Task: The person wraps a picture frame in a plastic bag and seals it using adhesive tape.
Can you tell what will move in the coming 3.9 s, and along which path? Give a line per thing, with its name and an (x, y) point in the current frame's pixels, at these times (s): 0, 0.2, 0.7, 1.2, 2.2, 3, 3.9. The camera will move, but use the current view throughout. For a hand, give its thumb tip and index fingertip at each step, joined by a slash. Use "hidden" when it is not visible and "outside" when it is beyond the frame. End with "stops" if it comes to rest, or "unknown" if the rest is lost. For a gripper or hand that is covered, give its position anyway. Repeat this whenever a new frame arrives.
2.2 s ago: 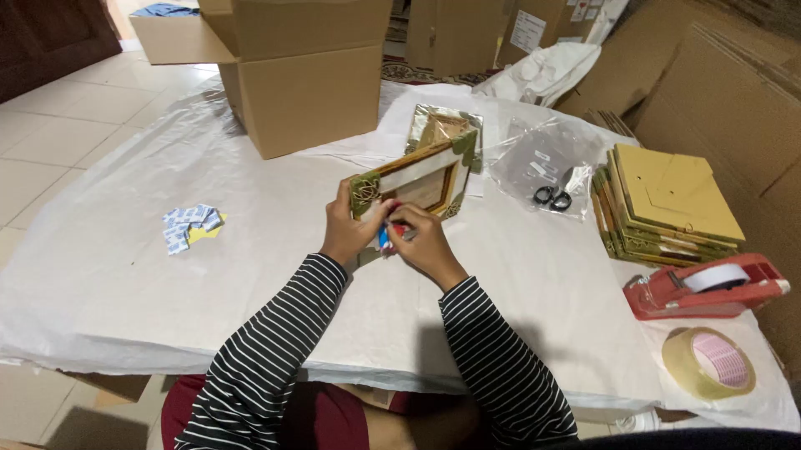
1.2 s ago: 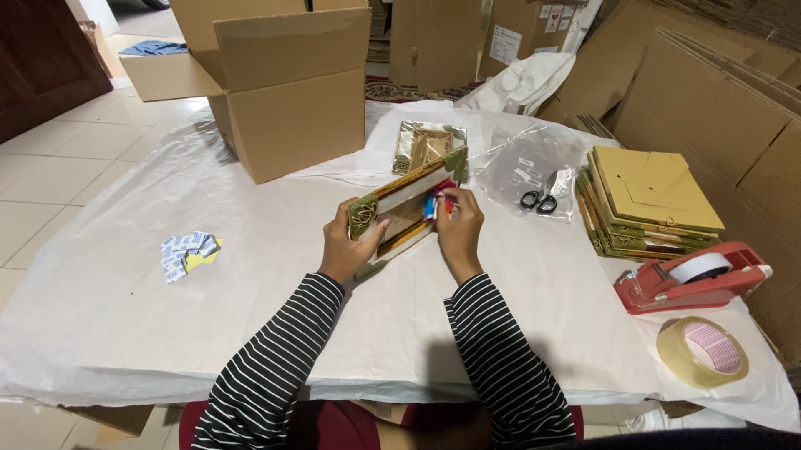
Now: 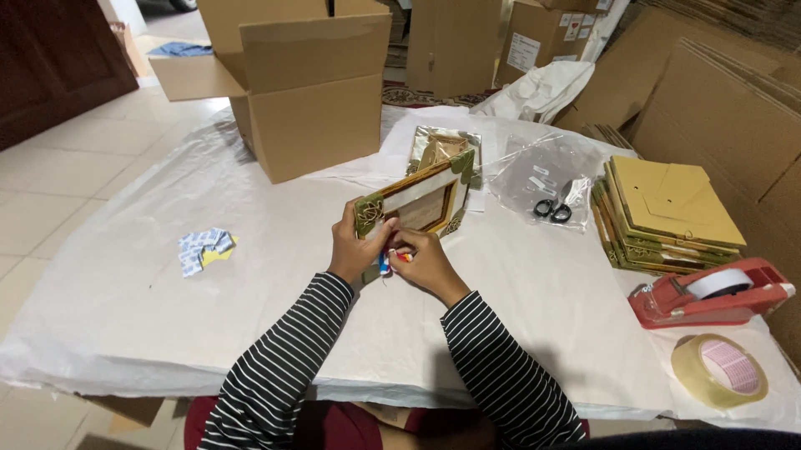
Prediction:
multicolored cloth: (390, 255) (394, 256) (438, 222) (441, 201) (397, 246) (442, 201) (389, 247)
right hand: (387, 257)/(387, 246) (396, 256)/(391, 250) (444, 228)/(442, 220) (442, 201)/(451, 192) (400, 252)/(393, 248) (449, 202)/(447, 193) (391, 251)/(387, 247)

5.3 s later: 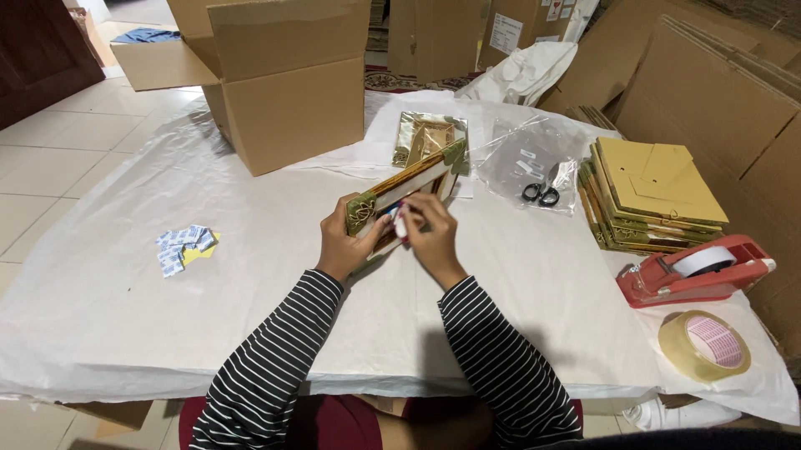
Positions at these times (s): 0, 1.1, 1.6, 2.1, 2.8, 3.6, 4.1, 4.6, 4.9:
multicolored cloth: (399, 220) (392, 245) (429, 218) (431, 220) (578, 192) (606, 245) stops
black-handled scissors: (542, 190) (542, 190) (542, 190) (542, 190) (542, 190) (542, 190) (550, 180) (550, 205) (492, 231)
clear plastic strip: hidden hidden hidden hidden hidden hidden hidden (548, 131) (531, 124)
right hand: (403, 211)/(402, 204) (387, 237)/(384, 231) (434, 208)/(433, 202) (437, 211)/(435, 206) (577, 195)/(597, 198) (511, 208)/(527, 191) (532, 187)/(532, 183) (526, 174)/(522, 169) (514, 166)/(511, 160)

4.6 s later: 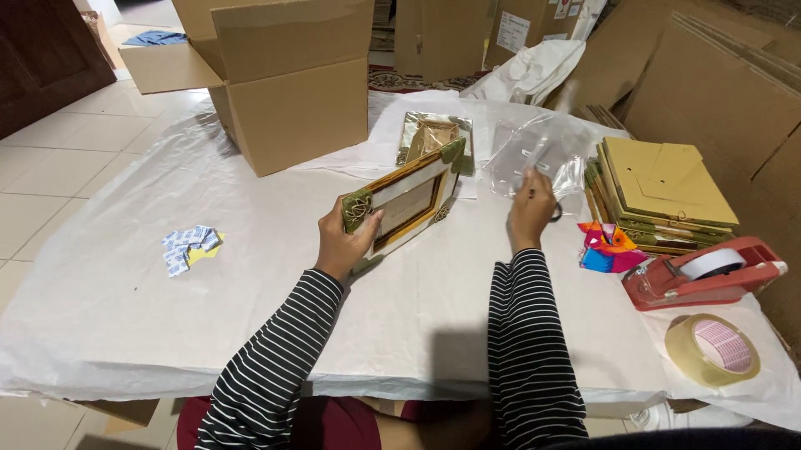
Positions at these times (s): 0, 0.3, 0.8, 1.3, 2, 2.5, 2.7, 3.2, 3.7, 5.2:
green and gold picture frame: (402, 204) (400, 202) (397, 201) (375, 204) (339, 174) (353, 185) (362, 203) (358, 205) (359, 204) (348, 193)
black-handled scissors: (551, 206) (492, 233) (492, 233) (492, 233) (492, 233) (492, 233) (492, 233) (501, 233) (527, 197) (543, 206)
clear plastic bag: (536, 155) (536, 155) (536, 155) (536, 155) (536, 155) (536, 155) (536, 155) (536, 155) (536, 155) (474, 260)
clear plastic strip: (551, 131) (533, 124) (540, 122) (437, 171) (437, 180) (413, 210) (433, 217) (433, 217) (433, 217) hidden
left hand: (377, 211)/(364, 202) (376, 207)/(363, 201) (372, 203)/(359, 196) (344, 191)/(326, 185) (286, 178)/(261, 175) (305, 181)/(283, 175) (320, 193)/(305, 191) (316, 193)/(304, 192) (318, 192)/(305, 193) (305, 196)/(296, 201)
right hand: (529, 174)/(524, 170) (516, 167)/(513, 161) (525, 162)/(522, 153) (438, 203)/(434, 200) (422, 223)/(424, 207) (414, 218)/(415, 213) (460, 219)/(483, 205) (486, 220)/(497, 225) (515, 200)/(540, 183) (515, 228)/(512, 237)

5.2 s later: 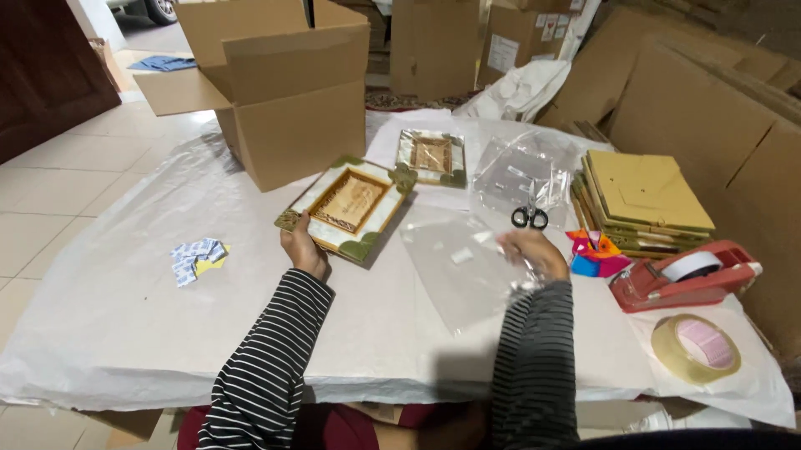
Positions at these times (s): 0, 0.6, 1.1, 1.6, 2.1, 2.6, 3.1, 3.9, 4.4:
green and gold picture frame: (347, 206) (357, 217) (376, 219) (384, 227) (390, 232) (382, 229) stops
clear plastic bag: (466, 266) (467, 279) (483, 226) (523, 268) (473, 337) (445, 359) (405, 389) (394, 368) (423, 362)
left hand: (306, 210)/(298, 215) (316, 209)/(308, 217) (346, 221)/(345, 223) (363, 240)/(371, 247) (369, 256)/(383, 274) (383, 337)/(377, 318) (377, 349)/(385, 327) (380, 286)/(383, 281) (365, 290)/(371, 288)
right hand: (505, 237)/(502, 245) (512, 254)/(508, 251) (530, 216)/(538, 207) (485, 280)/(481, 285) (455, 372)/(454, 374) unknown

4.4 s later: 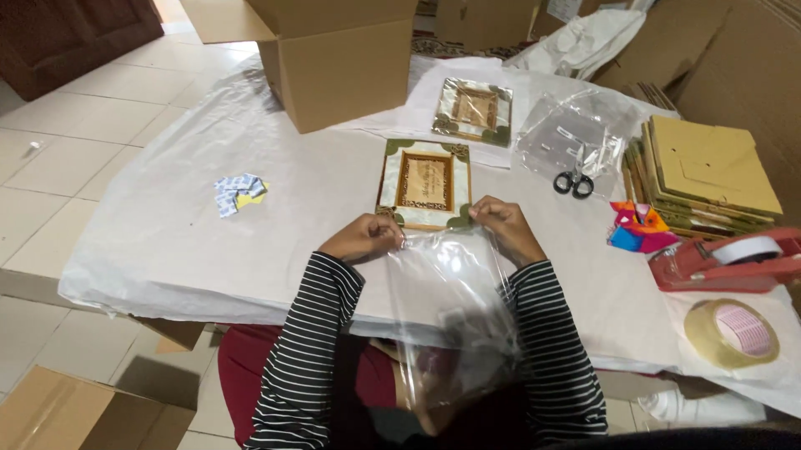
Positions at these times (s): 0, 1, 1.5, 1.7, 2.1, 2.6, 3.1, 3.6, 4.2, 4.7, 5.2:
clear plastic bag: (453, 319) (435, 308) (434, 308) (434, 309) (432, 310) (436, 308) (432, 310) (433, 305) (431, 290) stops
left hand: (400, 242)/(406, 240) (391, 230)/(395, 226) (390, 227)/(390, 222) (390, 227)/(389, 222) (387, 229)/(388, 224) (387, 227)/(386, 221) (385, 226)/(386, 220) (387, 224)/(385, 219) (384, 212)/(385, 206) stops
right hand: (466, 216)/(472, 228) (470, 232)/(464, 233) (468, 232)/(464, 230) (467, 232)/(464, 229) (466, 235)/(461, 232) (468, 228)/(463, 225) (469, 227)/(467, 224) (468, 228)/(467, 222) (467, 220)/(466, 212) stops

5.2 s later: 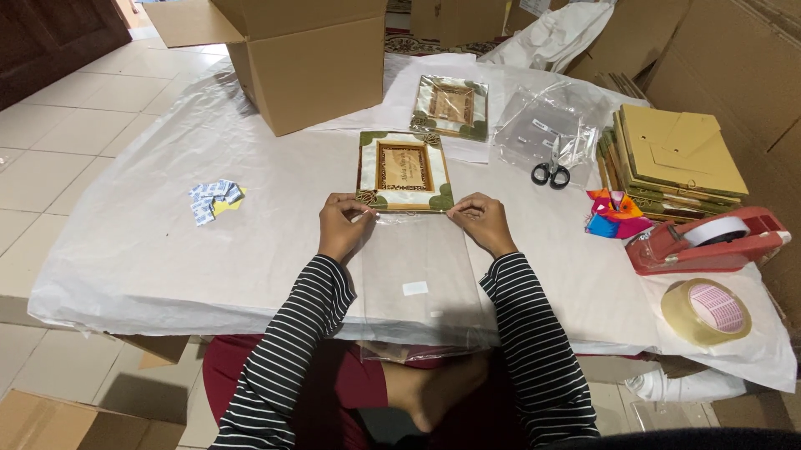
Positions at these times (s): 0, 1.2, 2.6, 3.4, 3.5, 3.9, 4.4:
green and gold picture frame: (404, 170) (408, 170) (420, 173) stops
clear plastic bag: (418, 286) (425, 280) (451, 282) (451, 280) (451, 280) (445, 281) (437, 284)
left hand: (372, 213)/(368, 209) (371, 207)/(367, 204) (383, 210)/(377, 211) (384, 206)/(379, 209) (385, 209)/(379, 207) (386, 203)/(374, 185) (377, 202)/(368, 187)
right hand: (452, 215)/(453, 208) (453, 197)/(459, 191) (466, 194)/(467, 182) stops

